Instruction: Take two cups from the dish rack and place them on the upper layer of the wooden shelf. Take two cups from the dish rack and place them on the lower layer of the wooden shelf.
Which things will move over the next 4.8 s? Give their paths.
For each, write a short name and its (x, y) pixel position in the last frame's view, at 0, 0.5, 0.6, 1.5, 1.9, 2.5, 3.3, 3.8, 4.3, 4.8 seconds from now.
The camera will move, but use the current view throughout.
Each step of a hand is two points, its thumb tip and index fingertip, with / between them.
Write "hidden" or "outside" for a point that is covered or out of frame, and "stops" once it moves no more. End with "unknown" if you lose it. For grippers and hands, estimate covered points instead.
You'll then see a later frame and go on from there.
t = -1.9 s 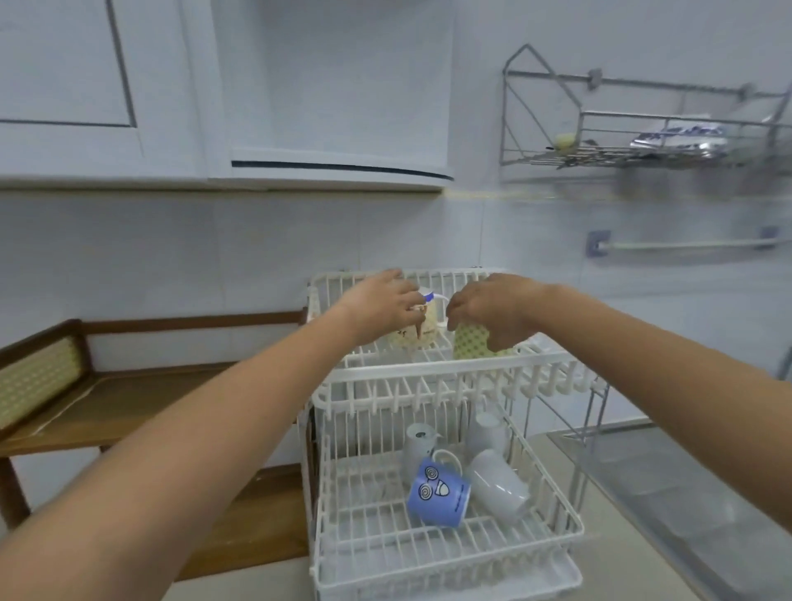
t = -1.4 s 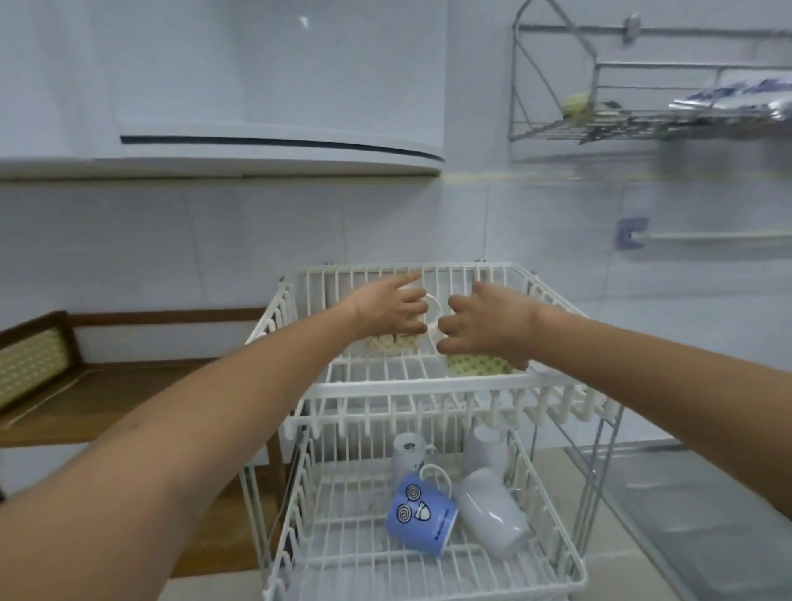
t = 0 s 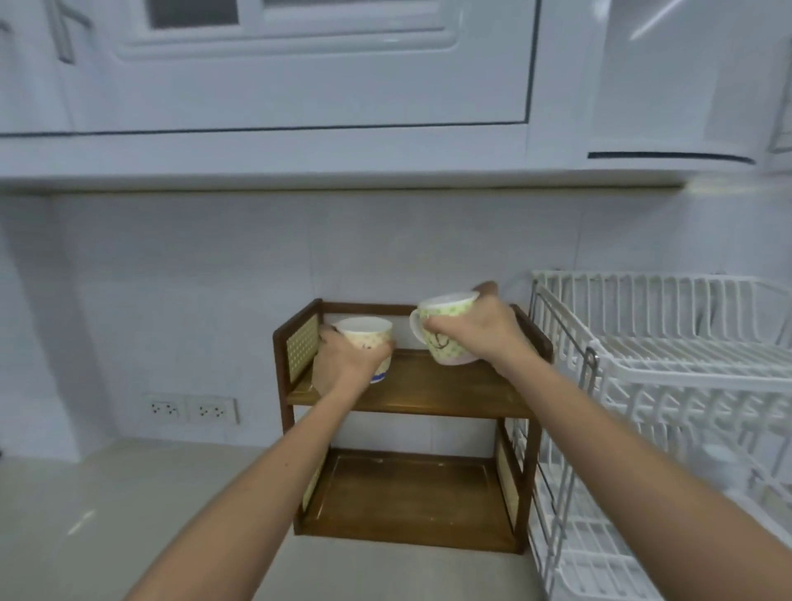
cream Eiffel Tower mug: (368, 346) (356, 352) stops
green patterned anchor mug: (449, 328) (424, 355) stops
blue cartoon face mug: (680, 518) (680, 518) (680, 518) (680, 518) (680, 518) (680, 518) (680, 518) (679, 525) (667, 526) outside
medium white Jotun mug: (746, 532) (746, 532) (746, 532) (746, 532) (746, 532) (746, 532) (746, 532) (727, 517) (749, 505) (733, 574)
left hand: (393, 341)/(336, 332) (383, 351)/(324, 342) (383, 352)/(324, 344) (377, 359)/(323, 340) (374, 368)/(326, 338) (360, 380)/(323, 346) outside/(671, 599) (688, 508)/(620, 530) (687, 519)/(657, 530) outside
right hand: (422, 317)/(468, 295) (400, 352)/(440, 333) (399, 353)/(438, 334) (410, 355)/(436, 332) (414, 357)/(435, 332) (418, 373)/(444, 348) (713, 566)/(702, 545) (725, 554)/(752, 498) (739, 539)/(774, 495) (769, 600)/(688, 521)

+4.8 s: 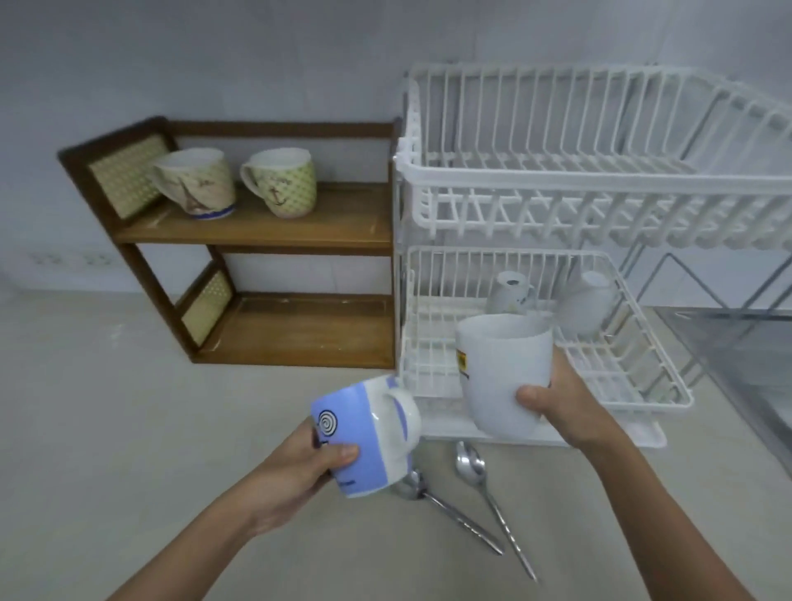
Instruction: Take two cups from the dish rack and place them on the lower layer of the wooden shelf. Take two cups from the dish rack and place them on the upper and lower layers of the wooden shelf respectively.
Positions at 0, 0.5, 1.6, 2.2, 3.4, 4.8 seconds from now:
blue cartoon face mug: (361, 436) (188, 329) (239, 305) stops
medium white Jotun mug: (504, 373) (278, 358) (302, 306) stops
small white mug with red and blue logo: (509, 295) (509, 295) (509, 295) (509, 295) (510, 287) (282, 367)
large white Jotun mug: (584, 304) (584, 304) (584, 304) (584, 304) (587, 292) (402, 359)
left hand: (365, 465)/(375, 424) (219, 339)/(173, 311) (258, 323)/(218, 298) (308, 376)/(323, 359) (489, 318)/(535, 312) (310, 384)/(272, 328)
right hand: (505, 390)/(492, 333) (244, 371)/(300, 319) (280, 323)/(321, 294) (370, 383)/(358, 369) (608, 323)/(559, 285) (382, 413)/(411, 312)

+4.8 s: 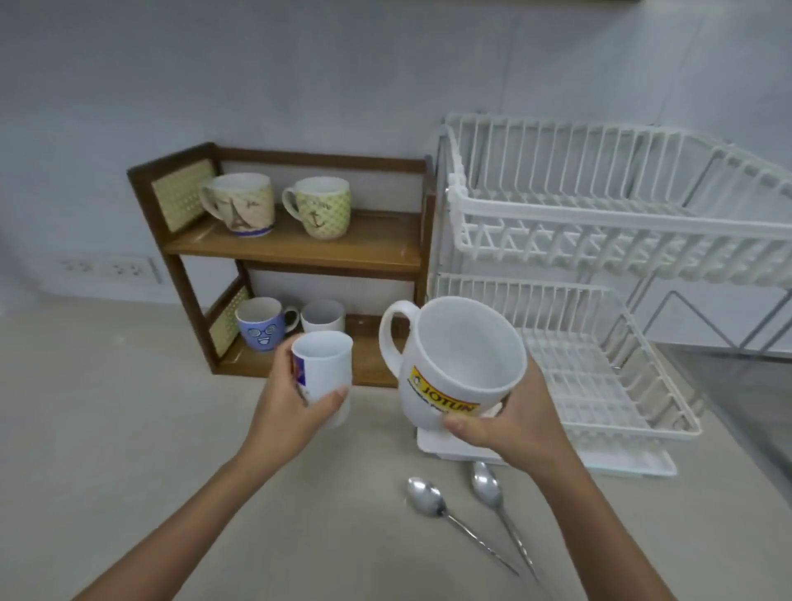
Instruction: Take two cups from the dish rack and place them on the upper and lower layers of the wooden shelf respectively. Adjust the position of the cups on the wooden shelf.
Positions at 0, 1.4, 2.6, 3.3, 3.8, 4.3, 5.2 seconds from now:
small white mug with red and blue logo: (323, 374) (343, 324) (377, 337) stops
large white Jotun mug: (458, 362) (335, 202) (335, 202) (335, 202) (335, 202) (363, 202) (399, 210)
left hand: (346, 393)/(316, 338) (348, 337)/(332, 301) (368, 351)/(364, 319) (262, 202)/(266, 165) (256, 207)/(257, 166) (322, 207)/(323, 173) (261, 307)/(271, 306)
right hand: (435, 412)/(460, 323) (356, 381)/(370, 361) (330, 444)/(366, 412) (292, 188)/(312, 159) (284, 207)/(308, 175) (361, 210)/(367, 172) (304, 308)/(295, 312)

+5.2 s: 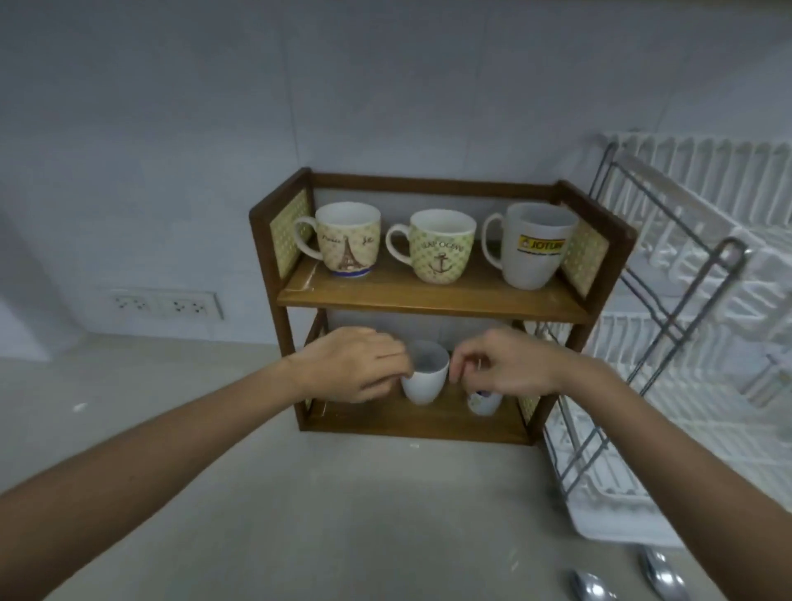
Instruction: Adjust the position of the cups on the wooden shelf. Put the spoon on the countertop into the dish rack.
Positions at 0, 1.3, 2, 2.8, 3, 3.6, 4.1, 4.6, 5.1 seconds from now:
blue cartoon face mug: hidden (360, 377) (359, 376) (356, 381) (346, 368) stops
small white mug with red and blue logo: (484, 398) (484, 398) (484, 398) (484, 398) (485, 386) (476, 385) stops
metal spoon: (593, 587) (593, 587) (593, 587) (593, 587) (593, 587) (593, 587) (593, 587) outside outside
metal spoon: (665, 577) (665, 577) (665, 577) (665, 577) (665, 577) (665, 577) (665, 577) outside outside
left hand: (401, 373)/(407, 368) (343, 389)/(367, 342) (369, 382)/(361, 336) (388, 374)/(384, 324) (421, 381)/(411, 336) (425, 384)/(414, 335) (511, 535)/(517, 514) outside outside
right hand: (463, 378)/(451, 382) (410, 379)/(409, 338) (413, 380)/(409, 334) (425, 376)/(432, 332) (473, 390)/(494, 358) (482, 391)/(462, 358) (546, 510)/(539, 497) outside outside

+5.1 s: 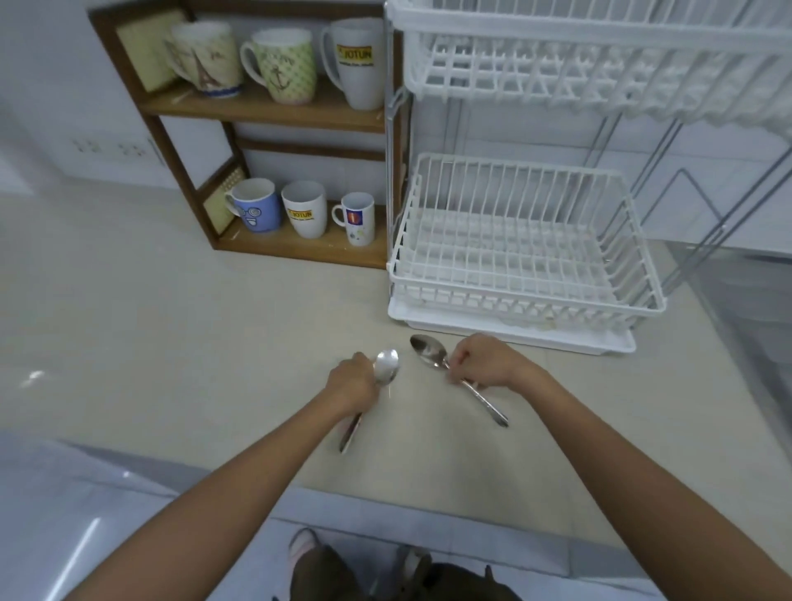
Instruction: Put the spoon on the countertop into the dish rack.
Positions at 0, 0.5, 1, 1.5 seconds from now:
metal spoon: (370, 395) (443, 253) (450, 261) (449, 270)
metal spoon: (458, 375) (517, 234) (487, 254) (482, 259)
left hand: (373, 384)/(369, 376) (454, 240)/(459, 248) (458, 254)/(454, 255) (456, 258)/(450, 264)
right hand: (453, 372)/(457, 373) (509, 231)/(516, 232) (485, 251)/(485, 251) (483, 253)/(483, 251)

